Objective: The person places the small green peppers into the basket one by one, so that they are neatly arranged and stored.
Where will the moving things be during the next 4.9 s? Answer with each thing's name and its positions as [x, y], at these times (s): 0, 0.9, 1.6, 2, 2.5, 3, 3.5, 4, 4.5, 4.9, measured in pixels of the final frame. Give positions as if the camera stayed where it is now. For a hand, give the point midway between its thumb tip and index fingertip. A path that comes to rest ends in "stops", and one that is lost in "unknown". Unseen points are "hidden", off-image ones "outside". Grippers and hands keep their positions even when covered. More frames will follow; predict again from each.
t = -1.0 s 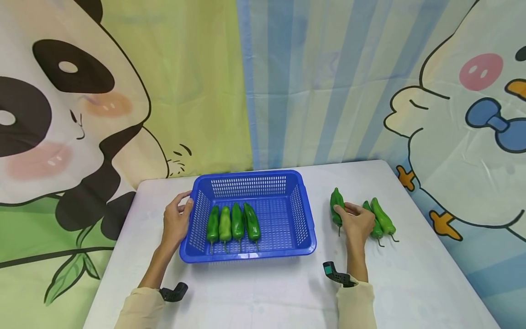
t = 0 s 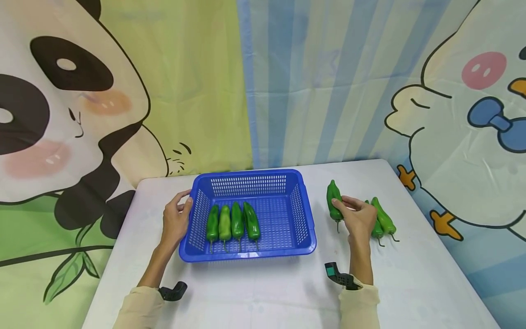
dark green pepper: [334, 201] [331, 198] [323, 196] [314, 195] [304, 195] [292, 195] [280, 199] [273, 204] [269, 208] [266, 212]
right hand: [337, 199] [334, 195] [325, 194] [317, 193] [306, 193] [294, 194] [282, 199] [275, 203] [270, 209] [267, 214]

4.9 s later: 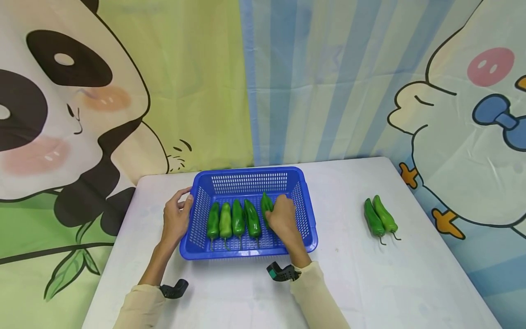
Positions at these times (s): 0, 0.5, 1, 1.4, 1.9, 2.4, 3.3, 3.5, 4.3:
right hand: [268, 212] [266, 216] [265, 216] [266, 215] [273, 202] [300, 186] [358, 199] [365, 203] [371, 217]

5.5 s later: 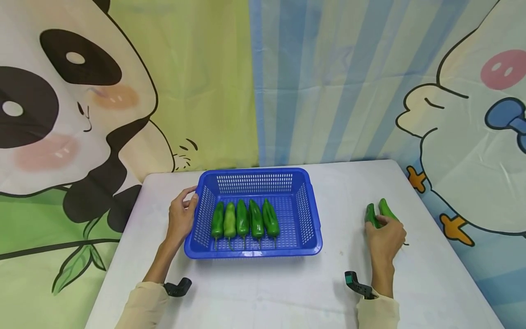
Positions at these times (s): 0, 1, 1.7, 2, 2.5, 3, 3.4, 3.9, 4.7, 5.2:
dark green pepper: [372, 219] [359, 215] [353, 212] [352, 211] [349, 210] [345, 209] [343, 206] [335, 203] [311, 203] [297, 204]
right hand: [375, 220] [362, 212] [357, 211] [356, 209] [353, 208] [350, 207] [348, 204] [338, 201] [315, 200] [300, 202]

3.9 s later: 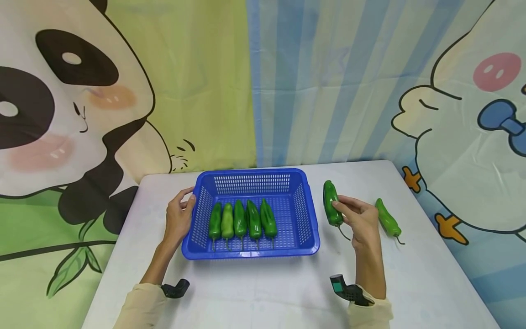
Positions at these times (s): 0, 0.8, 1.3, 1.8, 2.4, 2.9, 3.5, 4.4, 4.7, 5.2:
dark green pepper: [332, 203] [309, 203] [295, 204] [286, 204] [280, 207] [281, 212] [278, 215] [282, 216] stops
right hand: [335, 201] [312, 200] [298, 203] [287, 202] [281, 205] [282, 216] [281, 219] [283, 215] [293, 201] [328, 196]

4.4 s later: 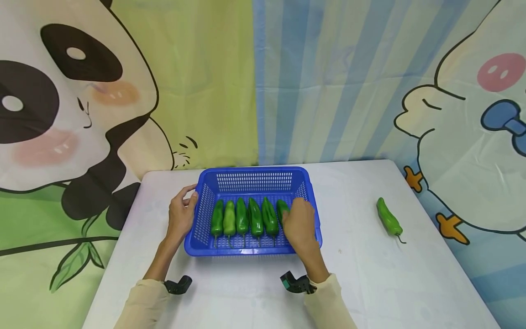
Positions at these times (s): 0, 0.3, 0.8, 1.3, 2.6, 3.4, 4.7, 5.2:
light green pepper: [389, 218] [389, 218] [389, 218] [389, 218] [387, 215] [388, 214] [375, 212] [368, 208]
right hand: [285, 213] [295, 199] [331, 194] [357, 198] [388, 216] [391, 218] [378, 212] [372, 209]

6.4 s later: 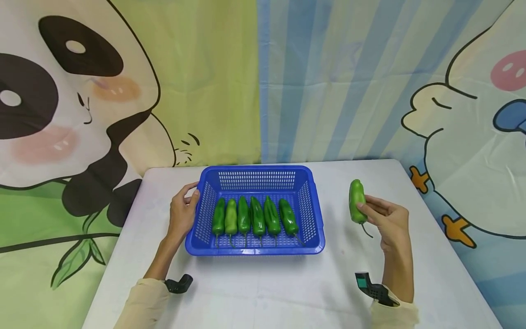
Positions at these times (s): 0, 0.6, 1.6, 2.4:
light green pepper: [358, 201] [334, 196] [297, 200] [295, 197]
right hand: [362, 201] [339, 197] [296, 201] [292, 213]

